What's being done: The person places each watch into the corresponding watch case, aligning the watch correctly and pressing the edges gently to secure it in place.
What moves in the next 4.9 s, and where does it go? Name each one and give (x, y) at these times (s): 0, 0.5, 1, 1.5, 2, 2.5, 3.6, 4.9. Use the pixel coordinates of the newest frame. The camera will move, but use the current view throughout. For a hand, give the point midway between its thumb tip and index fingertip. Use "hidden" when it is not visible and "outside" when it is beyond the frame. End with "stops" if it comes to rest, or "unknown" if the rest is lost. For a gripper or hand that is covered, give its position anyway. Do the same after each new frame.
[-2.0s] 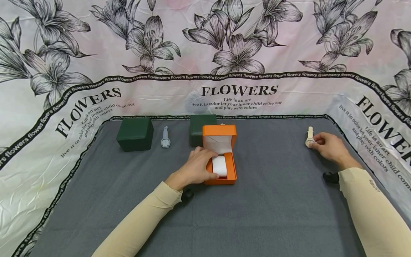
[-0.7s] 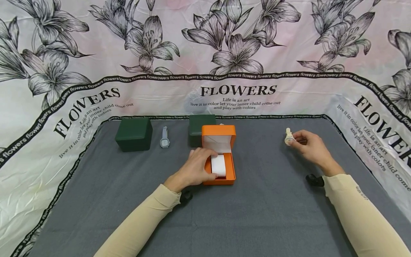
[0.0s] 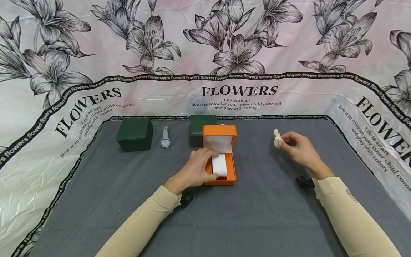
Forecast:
cream-strap wristwatch: (277, 141) (270, 140) (265, 140) (263, 140) (259, 143) (254, 146) (245, 155) (239, 158)
right hand: (281, 141) (274, 142) (269, 142) (267, 142) (264, 145) (259, 148) (250, 158) (245, 164)

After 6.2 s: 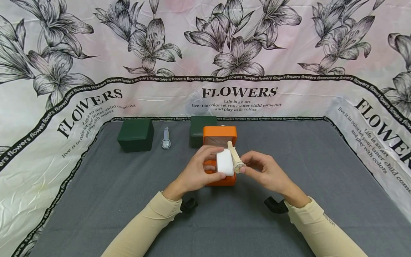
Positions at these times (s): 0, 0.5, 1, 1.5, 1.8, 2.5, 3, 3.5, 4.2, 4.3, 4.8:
white watch cushion: (225, 162) (225, 161) (224, 160) (223, 158) (222, 156) (222, 154) (222, 155) (221, 153) (223, 158) stops
left hand: (228, 162) (227, 160) (226, 159) (226, 158) (225, 157) (221, 151) (223, 154) (221, 153) (223, 158) stops

